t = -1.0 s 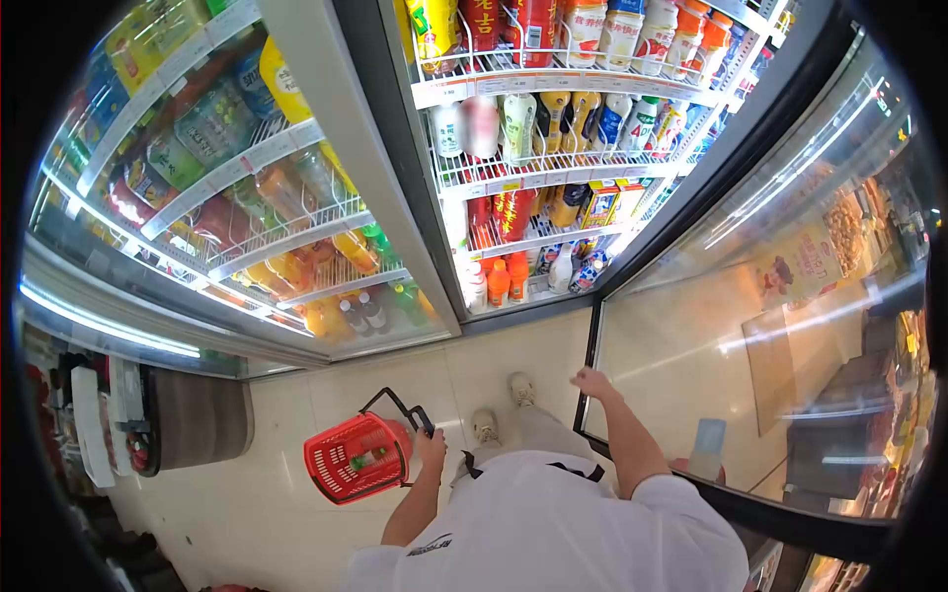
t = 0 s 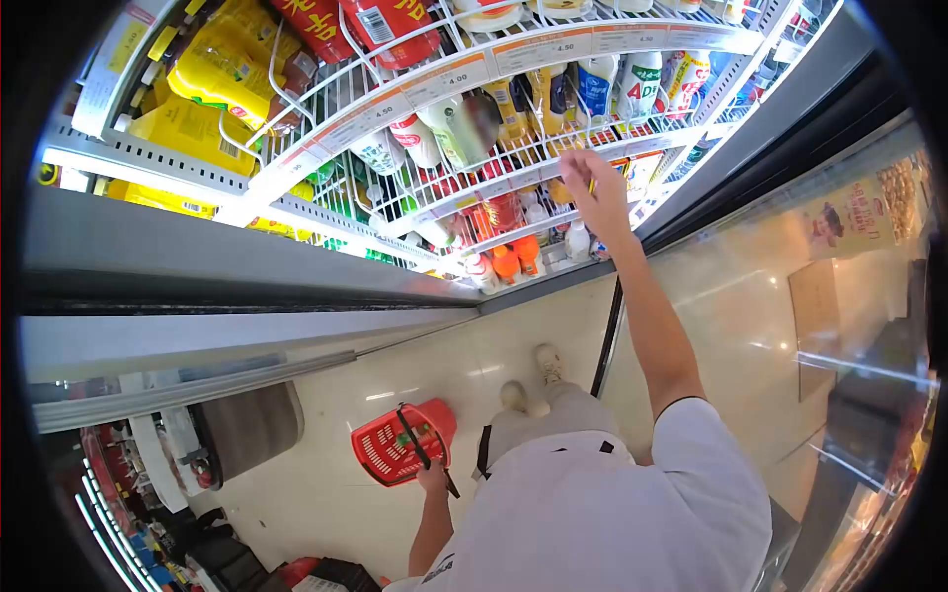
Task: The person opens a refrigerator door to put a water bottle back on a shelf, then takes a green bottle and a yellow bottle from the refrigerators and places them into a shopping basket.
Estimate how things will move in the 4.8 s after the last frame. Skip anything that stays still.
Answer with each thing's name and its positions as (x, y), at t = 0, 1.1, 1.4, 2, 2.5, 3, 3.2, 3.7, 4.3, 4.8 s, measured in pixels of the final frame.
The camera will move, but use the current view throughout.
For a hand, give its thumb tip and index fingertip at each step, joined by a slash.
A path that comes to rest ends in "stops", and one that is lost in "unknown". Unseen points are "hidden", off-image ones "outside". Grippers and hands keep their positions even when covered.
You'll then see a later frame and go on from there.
red shopping basket: (403, 443) (410, 453) (410, 453) (380, 485) (379, 514) (384, 518) (383, 520) (371, 511) (372, 487) (364, 492)
yellow drink bottle with dark label: (555, 98) (563, 104) (579, 139) (560, 377) (483, 396) (459, 438) (423, 439) (389, 447) (429, 449) (370, 476)
left hand: (438, 456)/(440, 463) (461, 454)/(464, 464) (465, 456)/(465, 464) (456, 473)/(461, 477) (448, 514)/(448, 511) (451, 517)/(450, 513) (449, 521)/(445, 517) (450, 514)/(447, 514) (467, 497)/(460, 498) (453, 500)/(452, 500)
right hand: (569, 173)/(568, 163) (550, 125)/(575, 85) (575, 165)/(599, 128) (553, 356)/(550, 364) (448, 390)/(455, 395) (423, 436)/(432, 441) (390, 438)/(398, 444) (367, 458)/(376, 457) (416, 462)/(422, 459) (388, 467)/(386, 458)

